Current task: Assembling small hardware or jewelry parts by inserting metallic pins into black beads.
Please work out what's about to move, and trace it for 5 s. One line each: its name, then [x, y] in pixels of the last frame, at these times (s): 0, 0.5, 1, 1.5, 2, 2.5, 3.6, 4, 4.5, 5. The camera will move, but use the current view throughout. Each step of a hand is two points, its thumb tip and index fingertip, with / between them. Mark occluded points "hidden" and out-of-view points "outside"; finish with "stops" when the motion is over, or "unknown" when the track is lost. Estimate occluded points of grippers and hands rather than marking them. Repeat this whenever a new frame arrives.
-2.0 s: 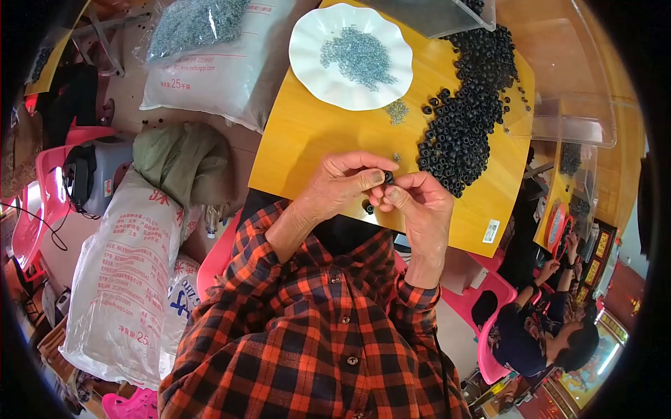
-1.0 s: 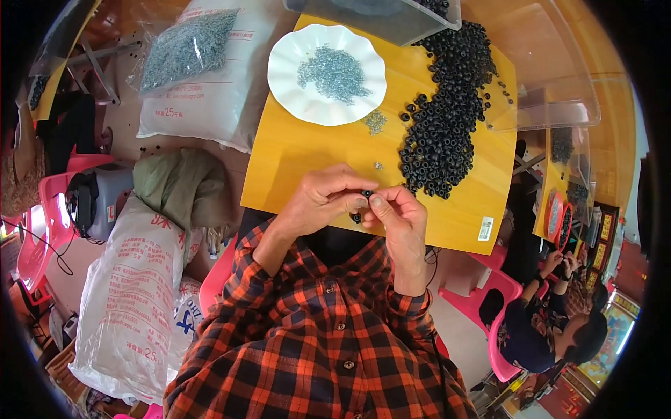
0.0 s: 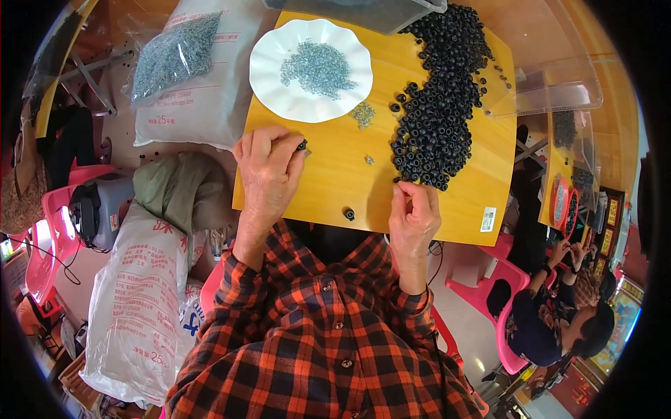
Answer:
round black bead: hidden hidden hidden [396, 158] [371, 181] [349, 184] [343, 179] stops
right hand: [398, 189]/[402, 186] [402, 185]/[406, 182] [398, 156]/[406, 150] [396, 166]/[403, 161] [378, 189]/[374, 179] [369, 200]/[371, 199] [376, 144]/[381, 139] [373, 138]/[376, 131] [403, 144]/[405, 138] [398, 135]/[401, 128]

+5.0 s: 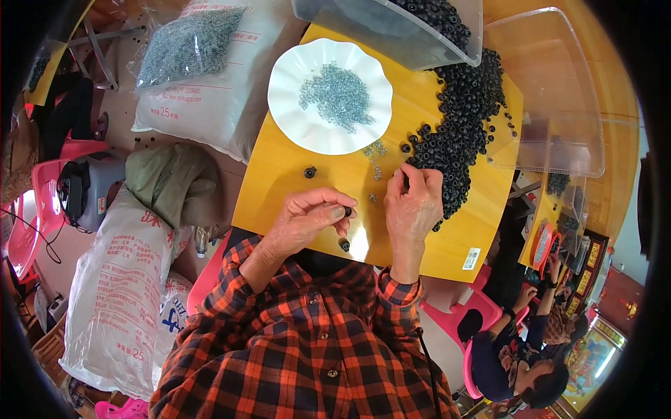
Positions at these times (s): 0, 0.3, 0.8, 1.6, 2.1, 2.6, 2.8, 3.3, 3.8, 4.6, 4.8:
right hand: [403, 173]/[407, 167] [402, 173]/[406, 169] [402, 175]/[406, 169] [364, 217]/[365, 207] [357, 216]/[359, 209] [350, 222]/[351, 211] [344, 227]/[347, 210] [406, 227]/[408, 220] [402, 221]/[402, 213] [372, 228]/[379, 218] [367, 226]/[372, 215]

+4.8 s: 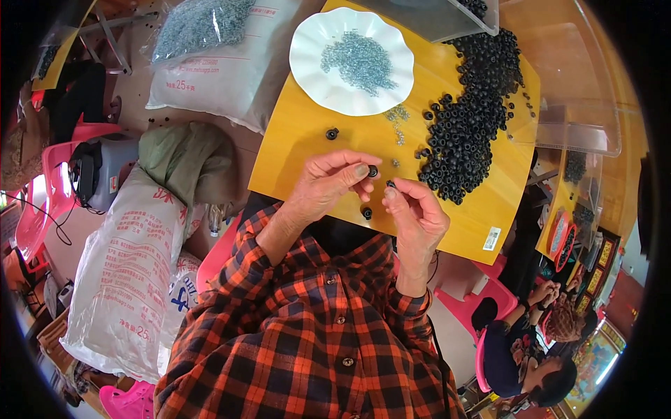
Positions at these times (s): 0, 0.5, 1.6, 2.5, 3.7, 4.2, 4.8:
left hand: [359, 168]/[374, 161] [364, 170]/[377, 161] [365, 174]/[378, 165] [367, 176]/[377, 167] stops
right hand: [391, 193]/[395, 181] [386, 191]/[390, 178] [382, 187]/[388, 177] [380, 188]/[384, 181] [377, 190]/[388, 186] [375, 190]/[385, 186] [374, 185]/[380, 183]

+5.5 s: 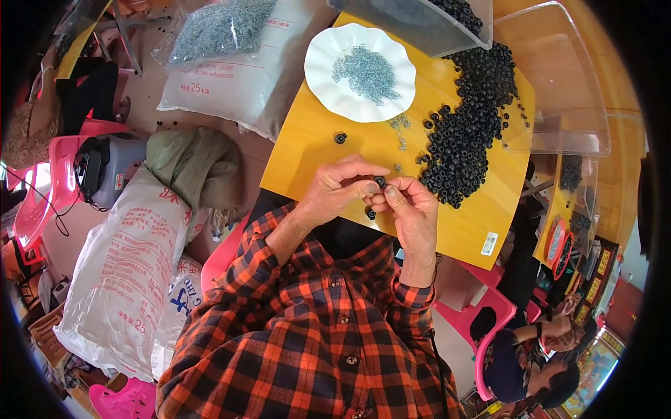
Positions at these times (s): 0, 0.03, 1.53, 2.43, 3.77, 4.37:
round black bead: [380, 181] [380, 181] [327, 141] stops
left hand: [374, 186]/[384, 172] [374, 187]/[384, 173] [327, 151]/[325, 135] [387, 148]/[399, 138] [384, 150]/[393, 139] [383, 146]/[387, 136]
right hand: [389, 186]/[385, 188] [389, 187]/[384, 188] [388, 207]/[393, 204] [415, 204]/[418, 205] [406, 203]/[411, 204] [403, 204]/[407, 204]

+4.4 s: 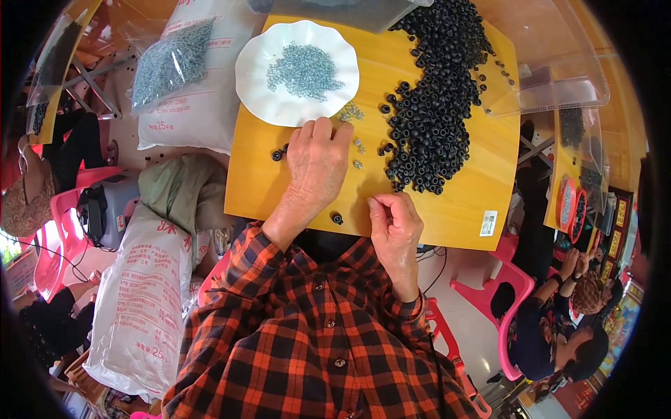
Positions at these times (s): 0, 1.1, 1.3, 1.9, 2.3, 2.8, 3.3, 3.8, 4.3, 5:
round black bead: hidden hidden hidden hidden hidden hidden hidden [388, 175] [357, 182] [349, 181]
small metal spring: hidden [387, 206] [394, 208] [394, 208] [397, 206] [397, 205] [396, 203] [389, 204] [377, 197] [364, 189]
left hand: [340, 143]/[342, 132] [372, 196]/[369, 195] [364, 178]/[363, 175] [390, 183]/[395, 179] [381, 165]/[386, 159] [375, 151]/[385, 143] [380, 150]/[390, 143] [379, 179]/[390, 166] [351, 192]/[358, 173] [339, 189]/[351, 169]
right hand: [375, 201]/[380, 200] [386, 215]/[392, 207] [395, 216]/[399, 210] [396, 215]/[401, 208] [398, 213]/[402, 208] [397, 212]/[401, 207] [396, 212]/[400, 206] [389, 211]/[394, 206] [376, 206]/[382, 198] [364, 201]/[371, 190]

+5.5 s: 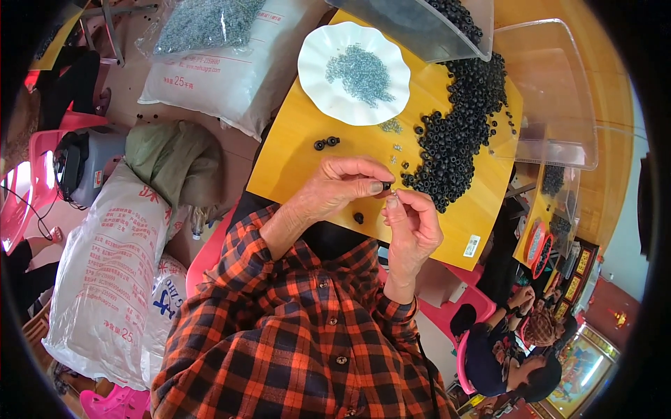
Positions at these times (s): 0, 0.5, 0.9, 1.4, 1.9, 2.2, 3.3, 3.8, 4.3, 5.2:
round black bead: [386, 185] [386, 188] [385, 195] [374, 221] [375, 206] [375, 201] [375, 191] stops
small black plug: hidden hidden hidden hidden hidden hidden [400, 191] [393, 192] [387, 193] [380, 193]
left hand: [377, 190]/[387, 178] [377, 192]/[387, 181] [375, 196]/[385, 187] [368, 224]/[377, 218] [369, 207]/[377, 203] [368, 201]/[377, 197] [367, 192]/[376, 187] [366, 186]/[378, 179] [367, 187]/[381, 177] [368, 191]/[378, 180]
right hand: [393, 201]/[399, 195] [388, 201]/[395, 194] [386, 205]/[393, 201] [372, 226]/[382, 224] [411, 200]/[414, 198] [407, 193]/[411, 190] [401, 196]/[404, 194] [393, 199]/[398, 192] [389, 200]/[393, 194] [383, 202]/[388, 195]

